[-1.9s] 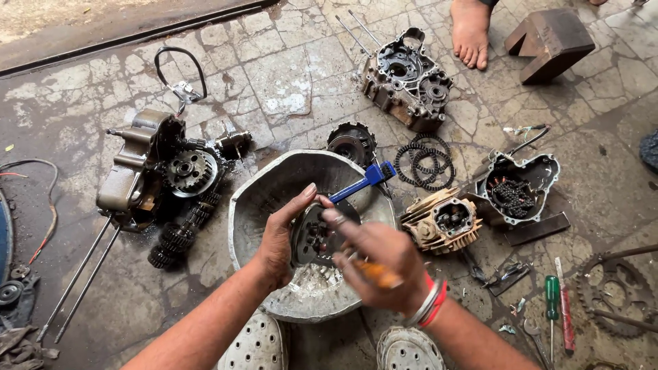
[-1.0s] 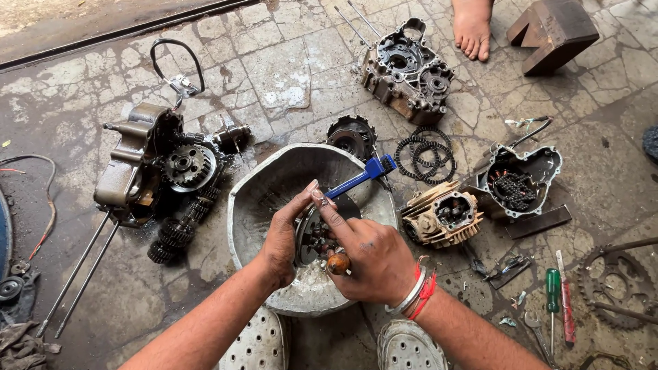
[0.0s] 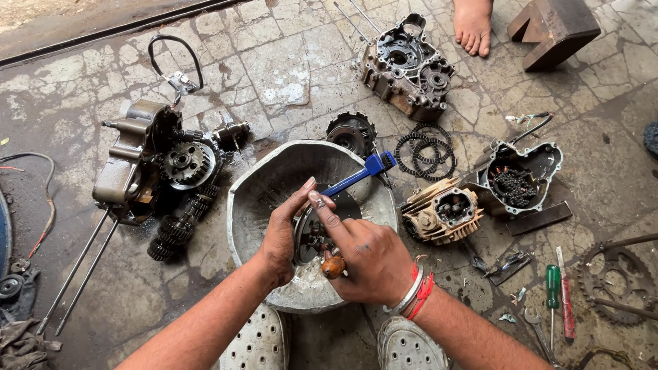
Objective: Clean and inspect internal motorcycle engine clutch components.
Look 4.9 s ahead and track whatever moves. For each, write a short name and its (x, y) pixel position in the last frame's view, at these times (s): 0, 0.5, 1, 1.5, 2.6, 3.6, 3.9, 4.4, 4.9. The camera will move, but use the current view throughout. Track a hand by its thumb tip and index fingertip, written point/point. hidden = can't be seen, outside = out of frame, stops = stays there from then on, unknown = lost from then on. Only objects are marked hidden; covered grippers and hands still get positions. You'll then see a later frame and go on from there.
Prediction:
round metal clutch pressure plate: (305, 235) (304, 228) (303, 220) (298, 196) (319, 198) (323, 200) (323, 201) (312, 196) (295, 208)
cleaning brush with orange wooden handle: (331, 264) (359, 248) (363, 226) (359, 224) (358, 212) stops
left hand: (306, 180)/(327, 208) (302, 179)/(324, 202) (300, 179)/(313, 202) (321, 171)/(313, 175) (355, 185)/(326, 167) (363, 189)/(334, 172) (363, 191)/(336, 173) (347, 178)/(334, 172) (276, 158)/(311, 172)
right hand: (336, 263)/(320, 196) (342, 244)/(339, 192) (344, 230)/(351, 227) (348, 233)/(355, 231) (360, 228)/(373, 203) (364, 230)/(379, 214) (359, 234)/(379, 216) (378, 223)/(391, 211) (345, 227)/(372, 219)

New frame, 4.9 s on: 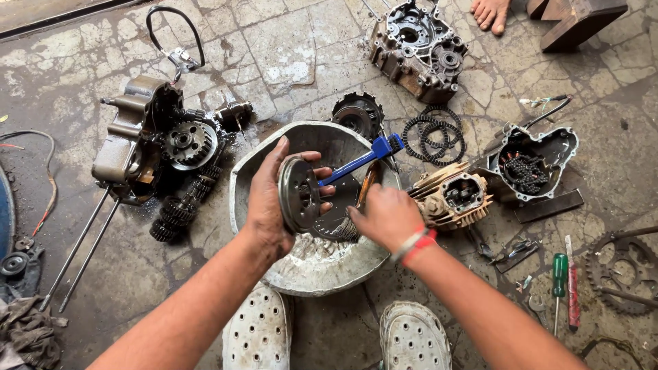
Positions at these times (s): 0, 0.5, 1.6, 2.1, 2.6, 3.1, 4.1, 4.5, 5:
round metal clutch pressure plate: (299, 193) (291, 194) (309, 206) (302, 197) (302, 207) (312, 212) stops
cleaning brush with orange wooden handle: (363, 197) (363, 195) (359, 187) (335, 229) (355, 215) (356, 194) (378, 199) (378, 187) (378, 186)
left hand: (279, 141)/(315, 156) (268, 143)/(307, 156) (293, 153)/(333, 173) (289, 140)/(332, 163) (281, 147)/(334, 172) (306, 159)/(339, 180) (293, 156)/(336, 182) (297, 160)/(340, 171) (298, 161)/(340, 165)
right hand: (349, 212)/(377, 205) (357, 203)/(376, 205) (327, 182)/(325, 162) (308, 210)/(303, 190) (313, 206)/(311, 184) (318, 189)/(319, 177) (324, 195)/(322, 177) (337, 191)/(339, 179) (337, 186)/(339, 174)

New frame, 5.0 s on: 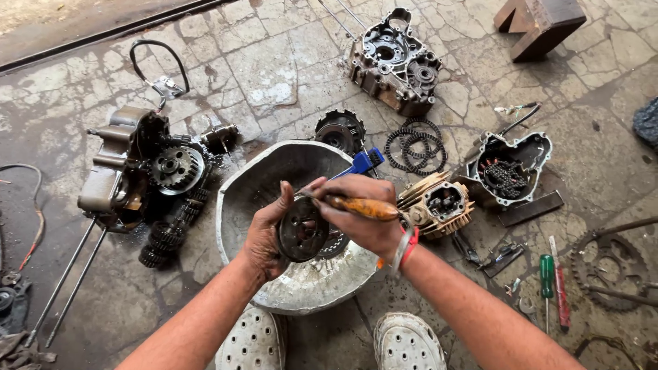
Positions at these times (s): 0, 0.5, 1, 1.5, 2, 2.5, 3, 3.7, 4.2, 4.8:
round metal clutch pressure plate: (301, 229) (303, 240) (303, 219) (287, 220) (293, 222) (289, 214) (299, 229) (299, 239) (289, 211) (288, 201)
cleaning brush with orange wooden handle: (352, 206) (348, 211) (364, 172) (333, 216) (338, 211) (334, 282) (354, 226) (350, 220) (333, 226) (365, 199)
left hand: (280, 182)/(323, 183) (284, 184)/(331, 202) (275, 170)/(320, 185) (269, 164)/(297, 191) (278, 174)/(304, 199) (280, 167)/(301, 184) (279, 177)/(322, 185) (286, 188)/(326, 204) (278, 184)/(293, 197) (265, 173)/(284, 178)
right hand: (320, 204)/(321, 193) (313, 215)/(310, 203) (325, 174)/(327, 157) (287, 228)/(288, 205) (298, 221)/(302, 200) (298, 254)/(297, 234) (323, 214)/(322, 194) (311, 216)/(308, 195) (326, 241)/(318, 219) (338, 225)/(332, 201)

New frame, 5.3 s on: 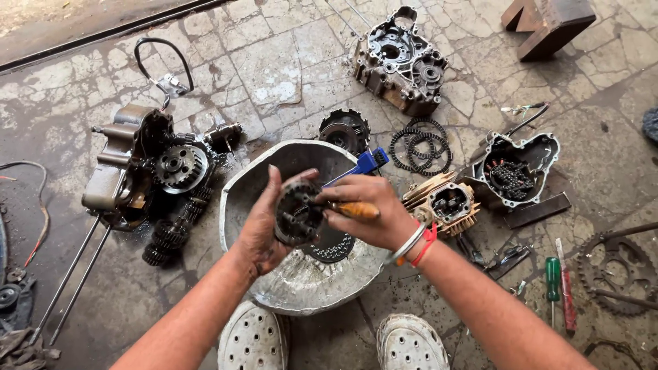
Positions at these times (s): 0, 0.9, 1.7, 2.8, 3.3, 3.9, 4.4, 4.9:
round metal clutch pressure plate: (298, 213) (297, 216) (298, 214) (292, 205) (288, 211) (290, 211) (286, 206) (295, 205)
cleaning brush with orange wooden handle: (345, 208) (348, 216) (355, 192) (322, 244) (326, 261) (331, 257) (362, 215) (374, 195)
left hand: (265, 167)/(315, 170) (279, 175)/(317, 181) (267, 177)/(311, 181) (247, 176)/(297, 175) (238, 178)/(293, 177) (239, 176)/(295, 175) (241, 174)/(290, 168) (246, 172)/(294, 164)
right hand: (326, 213)/(317, 196) (326, 221)/(314, 202) (323, 207)/(322, 186) (299, 253)/(299, 243) (312, 256)/(305, 250) (319, 250)/(313, 246) (332, 216)/(344, 210) (346, 191)/(355, 189)

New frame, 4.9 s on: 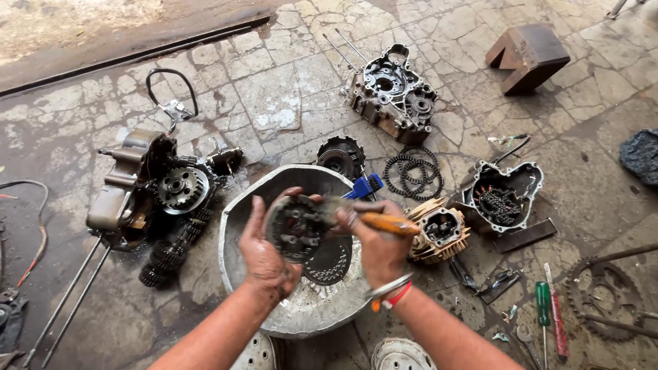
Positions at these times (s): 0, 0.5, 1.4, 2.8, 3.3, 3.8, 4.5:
round metal clutch pressure plate: (295, 227) (291, 227) (306, 239) (304, 244) (302, 241) (297, 236) (275, 235)
cleaning brush with orange wooden handle: (370, 218) (359, 229) (353, 228) (337, 255) (334, 256) (350, 242) (334, 250)
left hand: (249, 196)/(294, 188) (248, 198)/(294, 193) (262, 195)/(322, 201) (267, 202)/(318, 211) (265, 202)/(317, 209) (255, 196)/(309, 201) (246, 201)/(284, 202)
right hand: (344, 214)/(353, 213) (327, 234)/(337, 230) (335, 236)/(341, 227) (317, 264)/(323, 255) (321, 261)/(326, 254) (330, 254)/(339, 247) (329, 256)/(330, 247)

